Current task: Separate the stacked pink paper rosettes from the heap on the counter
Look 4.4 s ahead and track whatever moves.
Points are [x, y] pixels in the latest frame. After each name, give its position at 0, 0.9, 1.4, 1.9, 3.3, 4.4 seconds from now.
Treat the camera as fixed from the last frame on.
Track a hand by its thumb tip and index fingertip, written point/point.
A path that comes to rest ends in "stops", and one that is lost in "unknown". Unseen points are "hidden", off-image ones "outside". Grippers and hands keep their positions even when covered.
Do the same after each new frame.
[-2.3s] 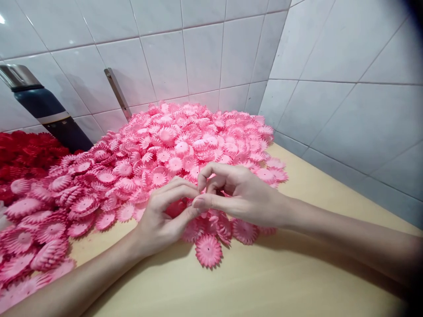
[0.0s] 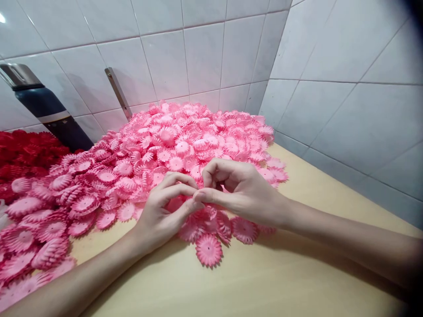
pink paper rosette stack: [209, 250] [209, 250] [209, 250] [209, 250] [202, 238] [195, 187]
left hand: [202, 199]/[205, 205] [194, 188]/[196, 199] [184, 179]/[180, 185] [192, 188]/[188, 186] [174, 180]/[175, 177] [192, 188]/[196, 177]
right hand: [195, 202]/[208, 193] [202, 198]/[217, 181] [228, 144]/[232, 143] [200, 198]/[209, 178] [219, 246]/[208, 247] [203, 197]/[191, 180]

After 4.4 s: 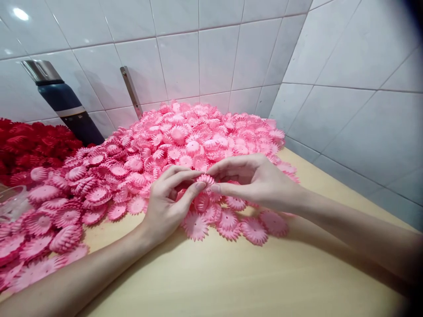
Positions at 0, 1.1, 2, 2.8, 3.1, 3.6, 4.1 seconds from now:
pink paper rosette stack: [206, 184] [204, 178] [198, 179] [206, 180] [201, 177] [199, 178] [199, 182]
left hand: [202, 185]/[206, 175] [197, 188]/[200, 174] [198, 184]/[201, 178] [204, 188]/[200, 159] [202, 188]/[201, 170] [201, 180]/[203, 186] [208, 188]/[208, 196]
right hand: [214, 195]/[203, 178] [210, 186]/[210, 178] [212, 175]/[211, 175] [211, 182]/[210, 178] [211, 181]/[211, 177] [210, 185]/[211, 179] [210, 197]/[210, 180]

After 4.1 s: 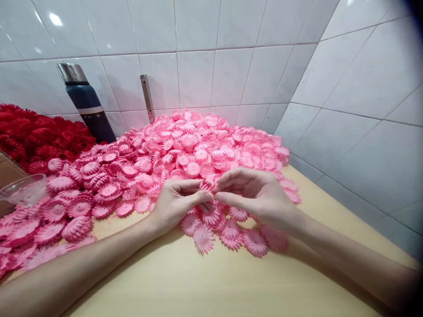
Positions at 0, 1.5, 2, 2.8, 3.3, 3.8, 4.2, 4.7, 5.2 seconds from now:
pink paper rosette stack: [209, 188] [212, 188] [211, 193] [215, 191] [218, 192] [216, 192] [218, 190] [214, 194] [216, 193]
left hand: [216, 195]/[214, 203] [212, 191]/[213, 190] [215, 198]/[214, 188] [218, 199]/[209, 202] [218, 193]/[211, 201] [219, 196]/[212, 203] [218, 196]/[212, 202] [222, 201]/[211, 210] [215, 195]/[210, 217]
right hand: [218, 204]/[219, 188] [217, 201]/[219, 189] [215, 209]/[216, 195] [217, 201]/[222, 191] [219, 196]/[224, 188] [220, 198]/[223, 202] [225, 191]/[227, 197] [220, 194]/[222, 201] [222, 191]/[226, 200]

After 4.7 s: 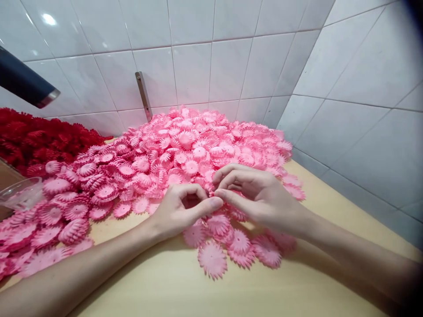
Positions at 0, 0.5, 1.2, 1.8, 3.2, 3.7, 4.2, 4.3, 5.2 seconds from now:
left hand: [220, 200]/[208, 210] [212, 194]/[207, 217] [209, 194]/[208, 215] [214, 213]/[205, 229] [209, 205]/[203, 223] [206, 201]/[201, 219] [215, 211]/[205, 226] [214, 210]/[205, 226] [226, 213]/[207, 211]
right hand: [217, 193]/[219, 200] [219, 189]/[224, 199] [214, 195]/[219, 196] [218, 210]/[211, 196] [225, 201]/[208, 196] [219, 208]/[214, 206] [226, 203]/[216, 199] [225, 201]/[218, 205] [220, 197]/[225, 210]

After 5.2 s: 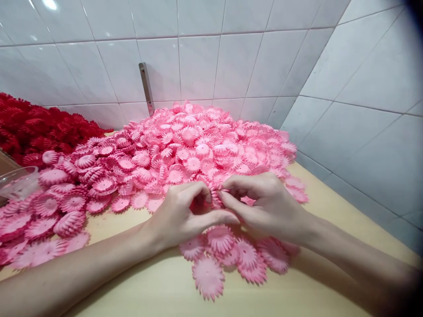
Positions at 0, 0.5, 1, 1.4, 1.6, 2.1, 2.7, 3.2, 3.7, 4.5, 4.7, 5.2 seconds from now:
pink paper rosette stack: [216, 196] [218, 200] [214, 195] [210, 195] [210, 197] [214, 197] [214, 190] [214, 194] [217, 200] [227, 161] [191, 147] [143, 162]
left hand: [230, 213]/[209, 210] [212, 209]/[207, 226] [210, 199]/[206, 213] [203, 197]/[196, 214] [206, 203]/[201, 216] [211, 198]/[201, 220] [220, 197]/[210, 211] [221, 205]/[200, 222] [220, 210]/[199, 226] [222, 204]/[216, 186] [215, 208]/[221, 198] [224, 229]/[229, 217]
right hand: [224, 196]/[228, 210] [228, 202]/[224, 211] [225, 201]/[228, 211] [222, 204]/[231, 217] [222, 204]/[231, 217] [224, 196]/[227, 210] [225, 192]/[224, 202] [222, 196]/[224, 206] [224, 202]/[225, 211] [237, 173]/[233, 170] [197, 158]/[196, 157] [146, 158]/[141, 165]

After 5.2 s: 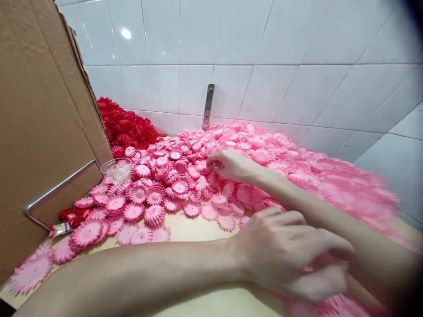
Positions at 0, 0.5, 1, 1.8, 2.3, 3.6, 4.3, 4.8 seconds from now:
pink paper rosette stack: hidden hidden hidden [227, 155] [263, 173] [278, 181] [285, 182] [282, 179]
left hand: [345, 273]/[345, 260] [352, 277]/[344, 268] [333, 259]/[343, 262] [328, 251]/[338, 254] [281, 183]/[256, 166] [287, 187]/[272, 174] [292, 189]/[285, 179] [286, 186]/[283, 199]
right hand: [216, 167]/[209, 172] [206, 175]/[192, 179] [238, 155]/[241, 153] [239, 158]/[231, 155] [273, 176]/[268, 169] [284, 193]/[295, 185] [286, 191]/[288, 187] [284, 172]/[294, 182]

